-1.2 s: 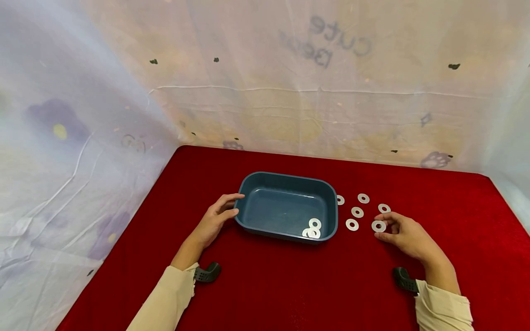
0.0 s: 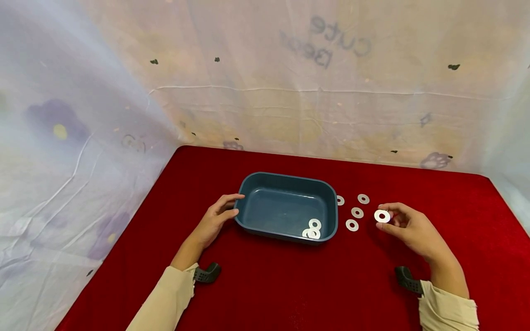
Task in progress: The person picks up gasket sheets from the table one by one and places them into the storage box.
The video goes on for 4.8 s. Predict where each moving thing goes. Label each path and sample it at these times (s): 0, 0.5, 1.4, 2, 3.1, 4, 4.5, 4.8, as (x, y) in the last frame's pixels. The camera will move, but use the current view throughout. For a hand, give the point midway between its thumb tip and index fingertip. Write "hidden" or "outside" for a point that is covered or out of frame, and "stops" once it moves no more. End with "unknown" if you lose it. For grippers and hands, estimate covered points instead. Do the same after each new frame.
silver metal ring gasket: (382, 216) (382, 214) (383, 211) (377, 211) (361, 214) (347, 218) (338, 221) (333, 222)
right hand: (376, 218) (377, 216) (377, 214) (372, 214) (356, 217) (340, 222) (331, 225) (327, 226)

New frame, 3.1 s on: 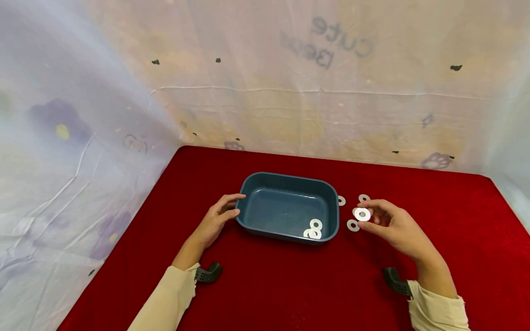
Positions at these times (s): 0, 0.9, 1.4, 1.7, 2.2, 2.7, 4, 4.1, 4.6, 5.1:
silver metal ring gasket: (362, 214) (348, 219) (339, 221) (334, 223) (332, 224) (317, 229) stops
right hand: (358, 217) (341, 222) (333, 225) (328, 227) (326, 228) (328, 224) (374, 215) (376, 215) (379, 216) (380, 219)

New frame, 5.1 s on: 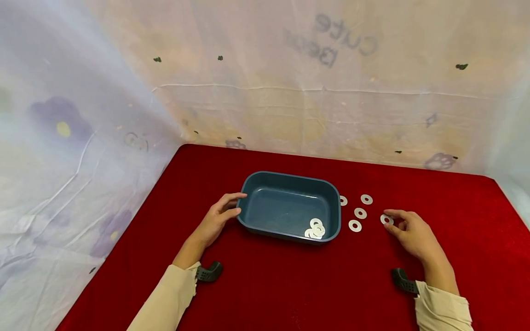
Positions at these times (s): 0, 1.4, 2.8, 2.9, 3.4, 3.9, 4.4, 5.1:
silver metal ring gasket: (387, 220) (391, 226) (397, 211) (396, 211) (393, 211) (392, 208) (392, 204) (363, 187)
right hand: (382, 220) (387, 229) (392, 212) (391, 212) (387, 212) (387, 210) (385, 206) (357, 190)

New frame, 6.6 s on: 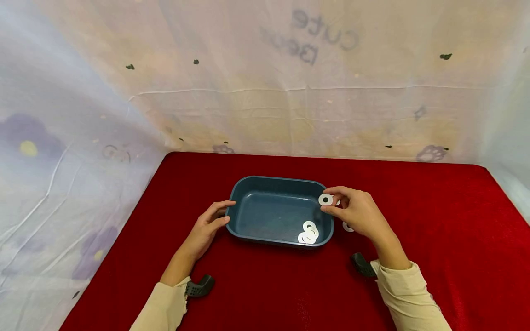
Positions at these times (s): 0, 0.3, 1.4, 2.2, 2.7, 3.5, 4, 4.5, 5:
silver metal ring gasket: (325, 200) (311, 210) stops
right hand: (320, 202) (322, 203) (355, 199) (356, 199) (358, 206) stops

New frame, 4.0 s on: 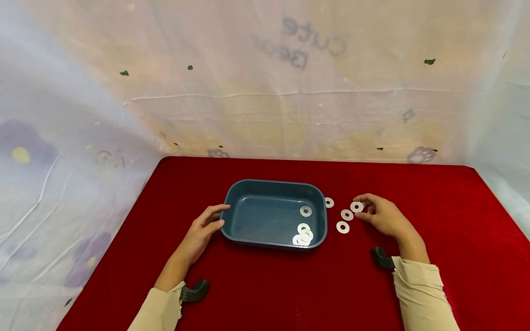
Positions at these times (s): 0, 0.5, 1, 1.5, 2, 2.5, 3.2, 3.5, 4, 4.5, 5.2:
silver metal ring gasket: (357, 207) (357, 206) (356, 202) (357, 199) (357, 198) (359, 195) (360, 192) (358, 193) (351, 195) (340, 198) (338, 199)
right hand: (353, 209) (353, 209) (352, 205) (354, 202) (354, 199) (355, 196) (356, 194) (353, 194) (346, 198) (336, 201) (333, 202)

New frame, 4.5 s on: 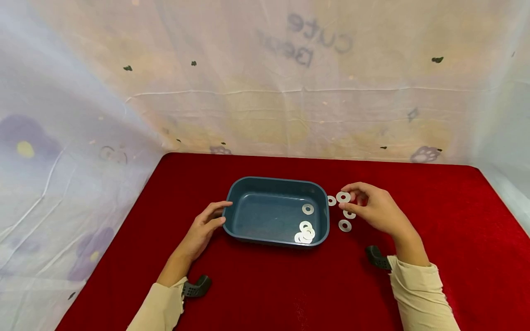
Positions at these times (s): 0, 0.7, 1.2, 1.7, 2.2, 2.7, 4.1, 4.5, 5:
silver metal ring gasket: (343, 197) (340, 198) (331, 201) (321, 206) (320, 208) (309, 218) stops
right hand: (339, 200) (335, 201) (327, 204) (316, 212) (314, 212) (320, 208) (346, 215) (348, 218) (351, 223)

